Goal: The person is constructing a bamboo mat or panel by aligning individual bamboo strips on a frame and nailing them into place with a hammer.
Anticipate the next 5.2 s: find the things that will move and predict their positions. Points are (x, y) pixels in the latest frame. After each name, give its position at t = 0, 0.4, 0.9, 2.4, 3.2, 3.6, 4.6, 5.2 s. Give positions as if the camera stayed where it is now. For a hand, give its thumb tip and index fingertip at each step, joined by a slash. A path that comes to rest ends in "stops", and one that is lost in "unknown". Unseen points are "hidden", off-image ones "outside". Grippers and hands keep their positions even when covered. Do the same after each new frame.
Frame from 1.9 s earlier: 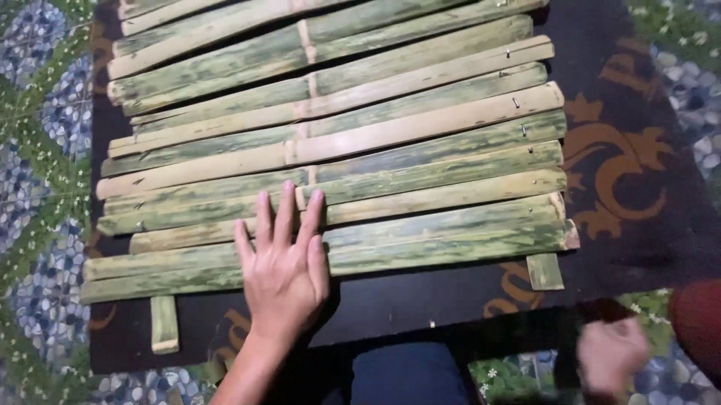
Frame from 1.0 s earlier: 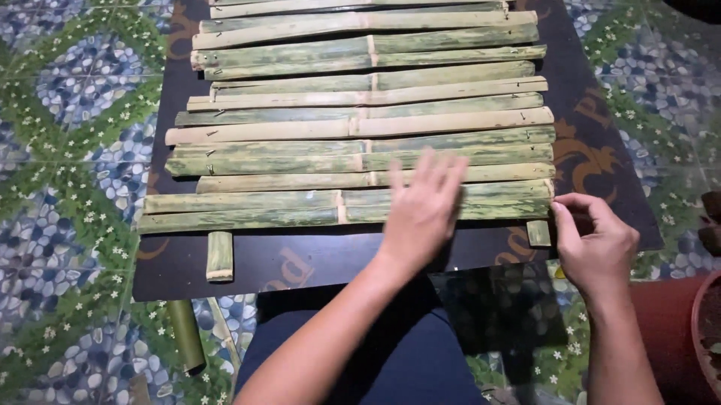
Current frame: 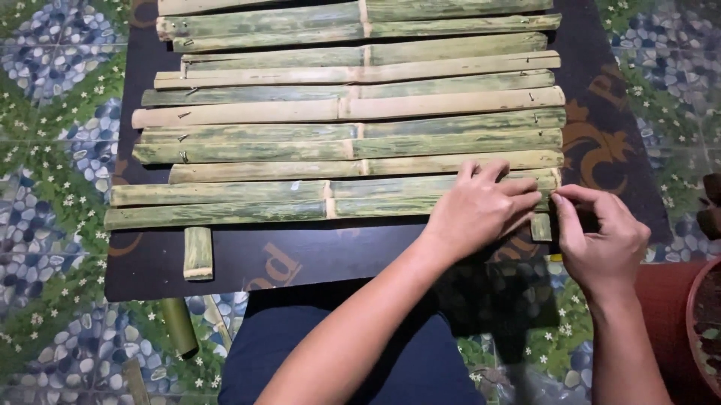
left hand: (535, 214)/(530, 199) (543, 204)/(549, 189) (545, 213)/(543, 194) (555, 204)/(544, 192) (547, 200)/(539, 195) (547, 201)/(539, 190) (535, 190)/(525, 196) (555, 162)/(541, 171)
right hand: (563, 195)/(563, 190) (560, 194)/(563, 190) (562, 196)/(567, 192) (562, 204)/(557, 198) (544, 225)/(570, 193) (542, 219)/(558, 186) (534, 228)/(558, 226) (569, 201)/(590, 199)

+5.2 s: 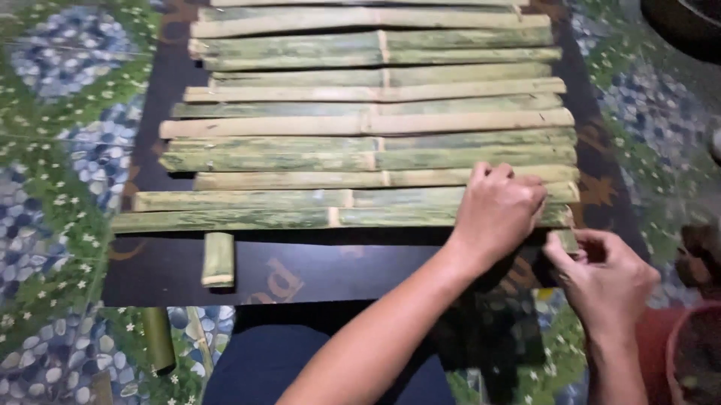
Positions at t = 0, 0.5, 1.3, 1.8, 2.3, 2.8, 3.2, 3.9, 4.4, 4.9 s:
long green bamboo strip: (336, 218) (338, 217) (339, 216) (339, 216) (341, 215) (349, 218) stops
left hand: (545, 199)/(533, 207) (524, 198)/(521, 202) (531, 205)/(531, 199) (530, 218)/(525, 205) (428, 214)/(426, 199) (457, 227)/(454, 196) (444, 219)/(475, 199) (440, 218)/(477, 200) (429, 219)/(465, 201) (432, 212)/(460, 196)
right hand: (557, 237)/(576, 236) (542, 232)/(563, 232) (548, 202)/(547, 199) (573, 208)/(568, 204) (588, 215)/(586, 214) (580, 219)/(579, 217) (586, 219)/(585, 217) (569, 206)/(567, 201) (562, 202)/(559, 199) (562, 202)/(558, 197)

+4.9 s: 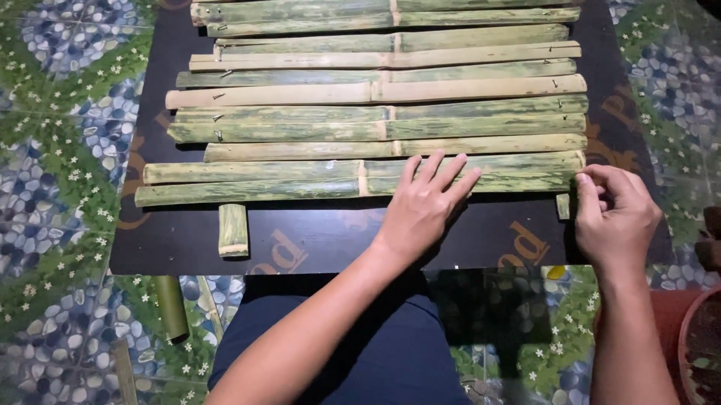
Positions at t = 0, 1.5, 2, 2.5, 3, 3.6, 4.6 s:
left hand: (445, 187)/(476, 170) (578, 181)/(578, 175) (583, 182)/(576, 187) (584, 180)/(574, 189) stops

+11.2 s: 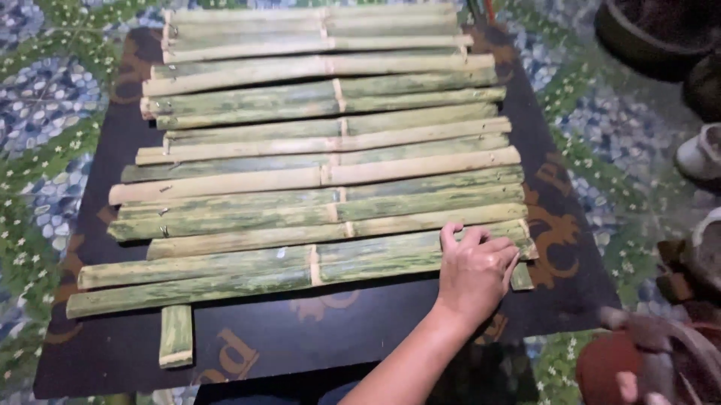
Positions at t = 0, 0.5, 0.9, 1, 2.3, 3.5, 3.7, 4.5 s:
claw hammer: hidden (562, 288) (560, 284) (574, 278) (543, 243) (542, 238) stops

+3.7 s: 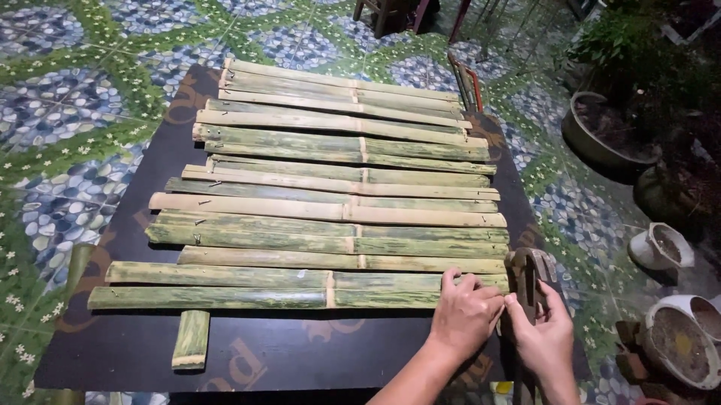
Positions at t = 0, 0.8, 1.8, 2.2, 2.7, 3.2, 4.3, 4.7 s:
claw hammer: (525, 290) (524, 289) (524, 290) (539, 309) (540, 321) (545, 316) (532, 317) (550, 317)
left hand: (507, 298)/(500, 307) (509, 297)/(499, 309) (508, 296)/(498, 308) (484, 303)/(492, 309) (489, 298)/(489, 312) stops
right hand: (511, 298)/(529, 282) (509, 298)/(526, 281) (509, 299)/(528, 283) (533, 324)/(528, 317) (539, 339)/(529, 337) (540, 335)/(538, 324) (534, 336)/(536, 322) (543, 336)/(539, 329)

